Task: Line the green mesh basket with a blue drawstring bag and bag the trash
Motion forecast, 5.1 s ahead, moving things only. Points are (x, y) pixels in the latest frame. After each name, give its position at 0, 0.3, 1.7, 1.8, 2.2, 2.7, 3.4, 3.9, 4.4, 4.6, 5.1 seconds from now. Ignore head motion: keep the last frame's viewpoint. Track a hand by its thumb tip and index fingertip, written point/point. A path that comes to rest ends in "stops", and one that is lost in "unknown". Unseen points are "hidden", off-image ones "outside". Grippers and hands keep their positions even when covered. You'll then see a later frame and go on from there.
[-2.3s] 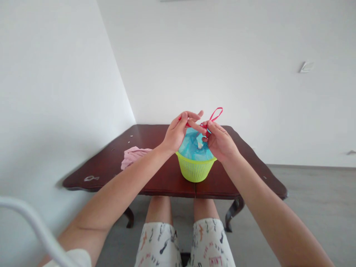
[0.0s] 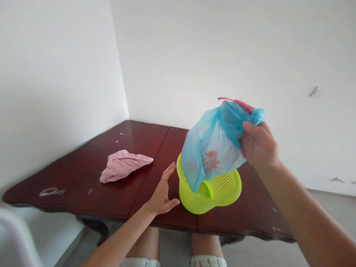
green mesh basket: (209, 188) (209, 188) (208, 179) (207, 179) (199, 174) (189, 170) (183, 171) (185, 172) (182, 171) (181, 170) (185, 169)
blue drawstring bag: (217, 143) (208, 89) (193, 136) stops
blue drawstring bag: (216, 142) (216, 142) (216, 142) (216, 142) (216, 142) (216, 142) (216, 142) (217, 147) (242, 185) (248, 197) (237, 189)
left hand: (179, 204)/(174, 169) (180, 197)/(177, 168) (176, 180)/(180, 173) (177, 181)/(181, 175) (173, 176)/(177, 173) (166, 173)/(168, 168) (158, 169)/(159, 164) (155, 168)/(161, 164) unknown
right hand: (242, 121)/(232, 105) (221, 100)/(247, 60) unknown

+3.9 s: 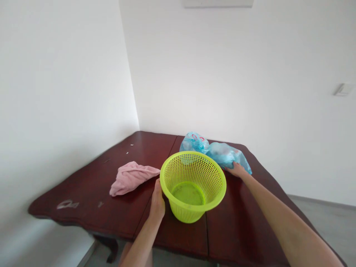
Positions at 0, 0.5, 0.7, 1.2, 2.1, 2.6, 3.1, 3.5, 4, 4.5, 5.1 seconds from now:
blue drawstring bag: (228, 156) (261, 202) (270, 218) (255, 208) (243, 214) (249, 215) (251, 221) (250, 222) (246, 221) (251, 230) (259, 232)
right hand: (224, 164)/(231, 162) (262, 229)/(272, 225) (263, 240)/(285, 233) (272, 223)/(269, 223) (264, 250)/(256, 229) (222, 234)/(212, 216) (228, 253)/(228, 252) (246, 241)/(246, 255) (271, 238)/(267, 240) outside (268, 260)/(269, 246)

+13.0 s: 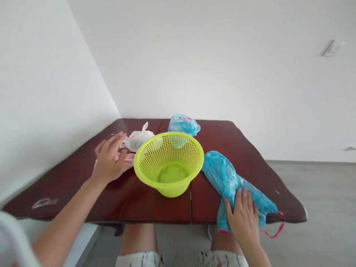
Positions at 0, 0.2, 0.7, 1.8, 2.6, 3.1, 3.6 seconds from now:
blue drawstring bag: (184, 125) (184, 125) (184, 125) (184, 125) (184, 125) (197, 120) (272, 193)
blue drawstring bag: (234, 187) (231, 187) (235, 201) (221, 155) stops
left hand: (124, 153)/(125, 136) (147, 244)/(164, 235) (234, 180)/(227, 169) (219, 204)/(218, 186) (219, 211)/(214, 189) (218, 209)/(213, 189) (218, 222)/(225, 219)
right hand: (227, 200)/(241, 190) (225, 198)/(239, 188) (244, 221)/(240, 216) (216, 165)/(223, 159) (191, 130)/(197, 122) (206, 103)/(207, 106) (276, 154)/(276, 145)

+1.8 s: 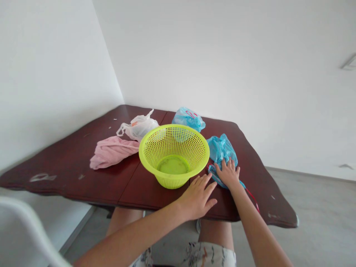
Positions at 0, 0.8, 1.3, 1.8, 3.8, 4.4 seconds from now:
blue drawstring bag: (188, 119) (188, 119) (204, 116) (275, 198) (200, 254) outside
white plastic bag of trash: (140, 127) (140, 127) (140, 127) (140, 127) hidden (152, 131)
left hand: (216, 201)/(217, 183) (216, 208)/(212, 186) (215, 206)/(212, 186) (217, 218)/(224, 216) unknown
right hand: (216, 164)/(223, 159) (197, 125)/(204, 118) (218, 99)/(218, 102) (292, 160)/(293, 151) (230, 227)/(221, 233) (213, 244)/(210, 252)

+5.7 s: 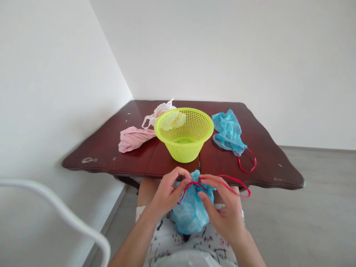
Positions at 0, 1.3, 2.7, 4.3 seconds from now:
blue drawstring bag: (192, 205) (190, 211) (192, 211) (198, 217)
left hand: (190, 178)/(190, 181) (173, 165)/(172, 168) (169, 186)/(169, 180) (167, 206)/(162, 214)
right hand: (204, 193)/(201, 187) (202, 193)/(200, 193) (230, 175)/(227, 178) (241, 178)/(235, 182)

